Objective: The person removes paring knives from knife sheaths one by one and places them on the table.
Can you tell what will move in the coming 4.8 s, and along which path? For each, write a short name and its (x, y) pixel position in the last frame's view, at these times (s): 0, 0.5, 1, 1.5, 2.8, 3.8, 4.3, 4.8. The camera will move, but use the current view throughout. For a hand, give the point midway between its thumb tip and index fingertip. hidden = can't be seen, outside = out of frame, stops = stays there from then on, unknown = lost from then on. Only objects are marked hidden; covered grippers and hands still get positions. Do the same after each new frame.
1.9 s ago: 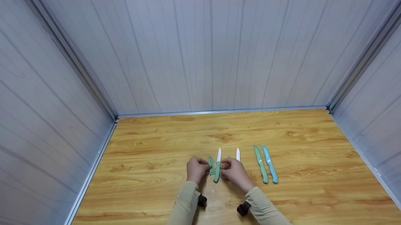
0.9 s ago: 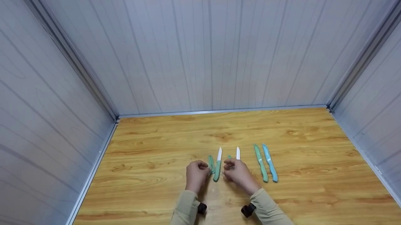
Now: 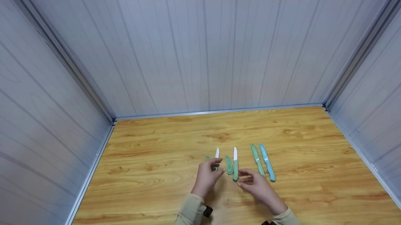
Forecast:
left hand: (222, 163) (237, 166) (247, 163) (253, 156) (256, 155) stops
right hand: (236, 176) (247, 180) (254, 181) (256, 181) (253, 173) (253, 166) (254, 165) (256, 165)

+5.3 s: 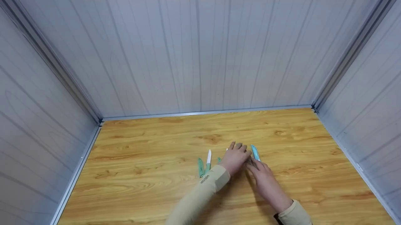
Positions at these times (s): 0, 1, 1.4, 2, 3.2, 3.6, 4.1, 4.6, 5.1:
green-handled paring knife with white blade: (249, 162) (241, 167) (236, 168) (232, 171) (225, 176) (225, 178) stops
left hand: (246, 156) (235, 165) (231, 167) (230, 171) (224, 175) (223, 177) (222, 178) (222, 179) (222, 181)
right hand: (249, 169) (244, 176) (239, 178) (233, 175) (227, 176) (227, 177) stops

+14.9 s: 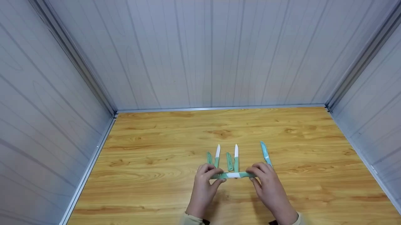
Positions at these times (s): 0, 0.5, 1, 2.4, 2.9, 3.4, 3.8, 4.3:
green-handled paring knife with white blade: (240, 175) (241, 175) (242, 174) (246, 173) stops

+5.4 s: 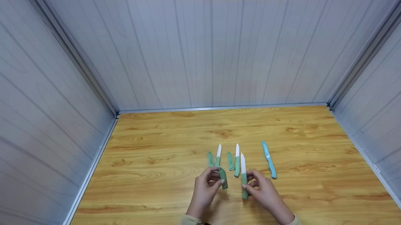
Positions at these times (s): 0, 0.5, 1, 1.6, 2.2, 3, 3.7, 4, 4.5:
green-handled paring knife with white blade: (244, 175) (241, 176) (236, 176) (234, 175) (230, 174) (219, 170) (209, 172) (209, 169) (205, 167)
green knife sheath: (224, 178) (223, 179) (221, 179) (220, 179) (216, 178) (200, 181) (197, 179) (197, 177) (195, 173)
left hand: (221, 174) (220, 173) (218, 174) (217, 173) (213, 172) (196, 177) (194, 176) (192, 174) (191, 170)
right hand: (240, 179) (238, 180) (234, 180) (232, 180) (228, 178) (217, 174) (208, 175) (208, 173) (205, 170)

